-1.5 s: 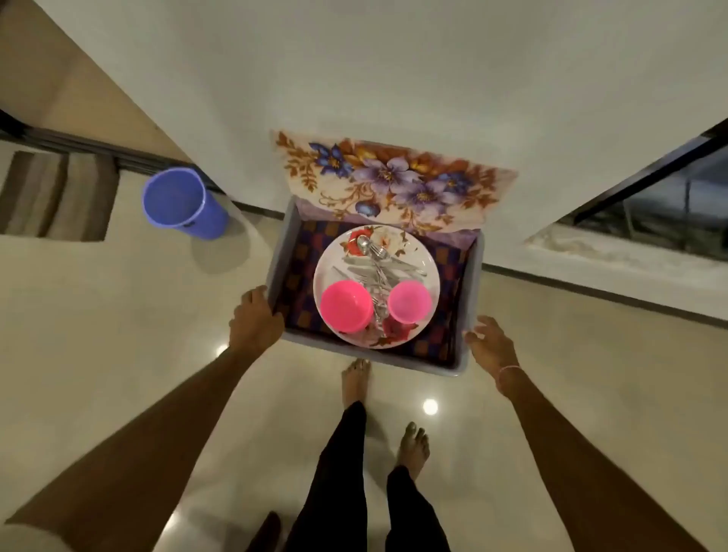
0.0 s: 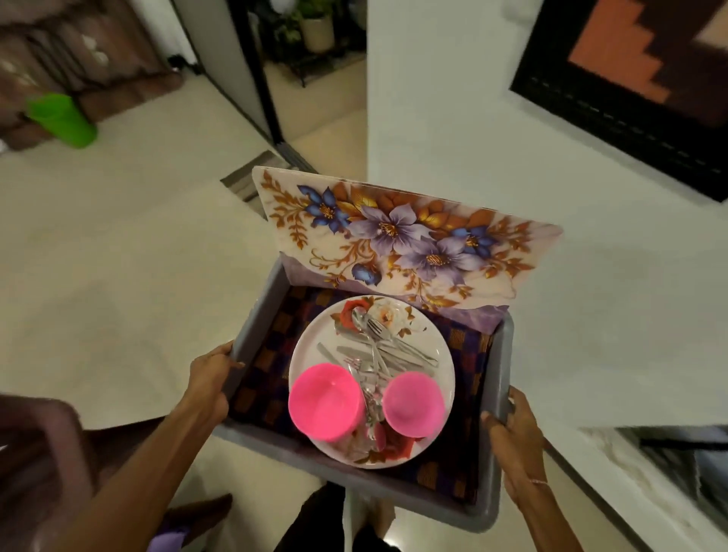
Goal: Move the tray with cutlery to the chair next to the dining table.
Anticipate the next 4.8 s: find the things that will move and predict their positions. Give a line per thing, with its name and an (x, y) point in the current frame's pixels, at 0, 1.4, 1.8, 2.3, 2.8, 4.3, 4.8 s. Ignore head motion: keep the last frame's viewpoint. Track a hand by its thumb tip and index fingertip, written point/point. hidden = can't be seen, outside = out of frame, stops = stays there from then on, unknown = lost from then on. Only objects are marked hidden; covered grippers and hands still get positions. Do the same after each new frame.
grey plastic tray with dishes and cutlery: (370, 389) outside outside outside outside outside outside
floral placemat: (398, 245) outside outside outside outside outside outside
left hand: (242, 367)/(245, 340) outside outside outside outside outside outside
right hand: (484, 413)/(497, 388) outside (18, 503)/(32, 485) (55, 490)/(71, 468) (57, 484)/(80, 461) (58, 491)/(81, 461) outside

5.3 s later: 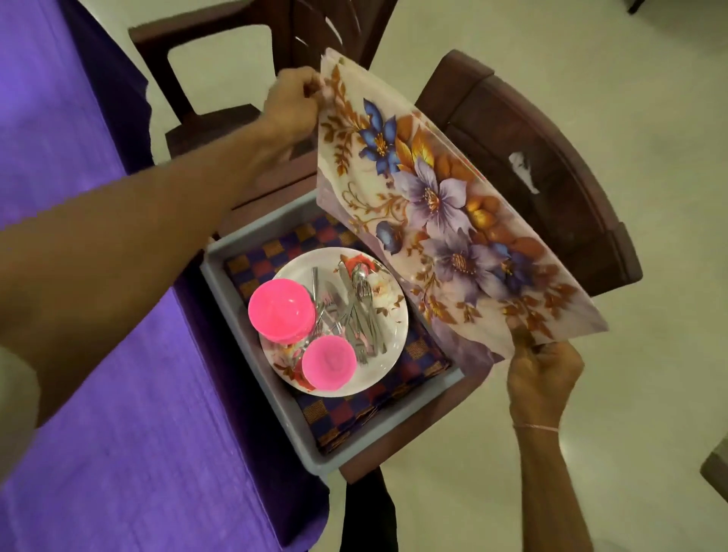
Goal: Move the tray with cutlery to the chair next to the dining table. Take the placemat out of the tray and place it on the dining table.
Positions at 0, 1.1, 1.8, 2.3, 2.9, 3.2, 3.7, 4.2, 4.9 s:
floral placemat: (438, 222) (26, 478) (105, 499) outside outside (55, 489) (102, 453) stops
left hand: (323, 91)/(332, 95) outside outside outside outside outside (32, 499)/outside (32, 499)/(4, 477) (16, 494)/(6, 486)
right hand: (510, 314)/(510, 329) (160, 425)/(173, 367) (234, 468)/(228, 470) outside outside (129, 414)/(128, 405) (178, 398)/(184, 371) stops

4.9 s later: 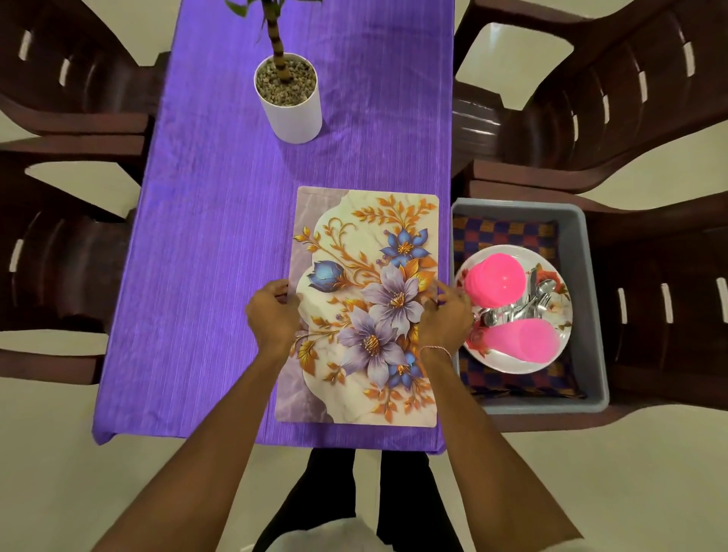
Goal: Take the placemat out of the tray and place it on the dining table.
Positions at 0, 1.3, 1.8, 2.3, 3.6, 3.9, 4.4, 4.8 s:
floral placemat: (362, 303) (357, 298) (329, 311) outside (198, 288) stops
left hand: (296, 294)/(288, 285) (285, 300)/(282, 279) (239, 285)/(261, 243) outside (123, 293)/(127, 288) (121, 290)/(127, 287) (116, 283)/(124, 297) (114, 282)/(122, 293)
right hand: (428, 299)/(435, 283) (425, 328)/(427, 309) (363, 228)/(339, 172) (130, 158)/(107, 152) (269, 306)/(280, 303) (271, 308)/(285, 305) (273, 308)/(279, 304) (269, 310)/(285, 306)

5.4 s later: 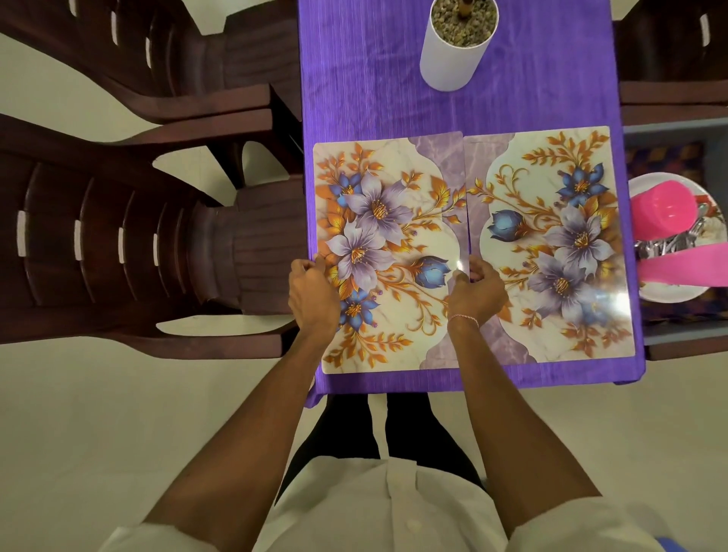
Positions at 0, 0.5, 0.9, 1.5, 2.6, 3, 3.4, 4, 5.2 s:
floral placemat: (390, 253) (374, 258) (372, 259) (376, 260) (379, 264) (370, 252) (204, 284) outside outside
left hand: (319, 263)/(315, 266) (312, 274)/(301, 263) (311, 276)/(303, 276) (310, 276)/(307, 279) (332, 287)/(315, 283) (304, 269)/(288, 262) (121, 325)/(111, 313) outside outside
right hand: (459, 270)/(469, 262) (437, 276)/(451, 266) (441, 280)/(456, 264) (442, 284)/(457, 264) (441, 290)/(450, 269) (459, 246)/(456, 232) (306, 270)/(312, 243) outside outside

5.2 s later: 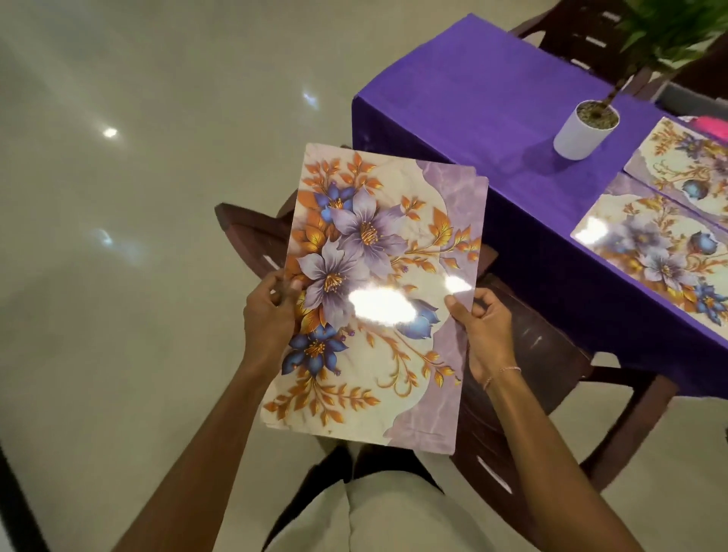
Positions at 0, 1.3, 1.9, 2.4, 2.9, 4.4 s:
floral placemat: (381, 296) (315, 127) (275, 50) (380, 20) (421, 77) (443, 105)
left hand: (296, 277)/(300, 273) (292, 94)/(295, 97) (305, 30)/(325, 27) outside (442, 51)/(437, 47) (468, 86)/(469, 86)
right hand: (449, 296)/(454, 296) (333, 161)/(348, 165) (309, 53)/(315, 42) (382, 56)/(392, 95) (395, 109)/(399, 108) (416, 126)/(416, 135)

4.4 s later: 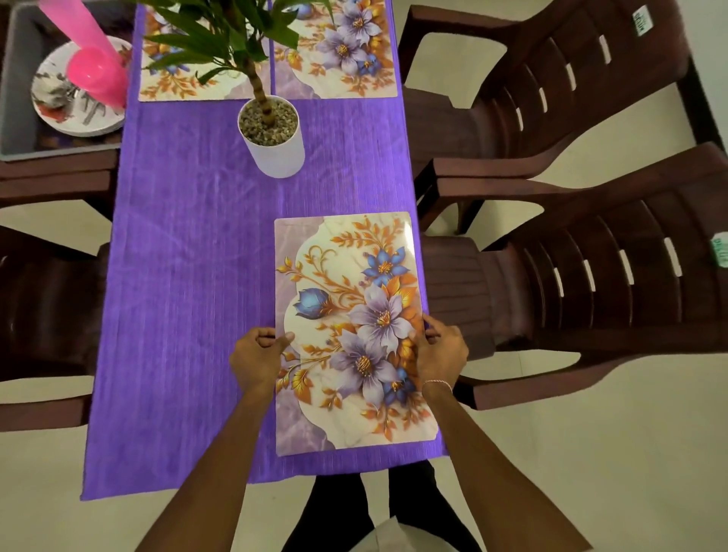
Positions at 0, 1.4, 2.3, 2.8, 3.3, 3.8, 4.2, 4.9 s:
floral placemat: (350, 330) (349, 329) (287, 331) (255, 401) (191, 354) (178, 351) (181, 344) (181, 340)
left hand: (290, 330)/(278, 335) (286, 331)/(275, 331) (209, 335)/(200, 317) (213, 328)/(235, 310) (78, 379)/(91, 384) (96, 364)/(100, 361) (99, 357)/(97, 365) (95, 350)/(94, 360)
right hand: (419, 326)/(427, 316) (414, 327)/(424, 319) (417, 325)/(423, 319) (287, 309)/(272, 296) (284, 336)/(277, 322) (261, 355)/(265, 347) (261, 345)/(268, 343) (261, 339)/(271, 344)

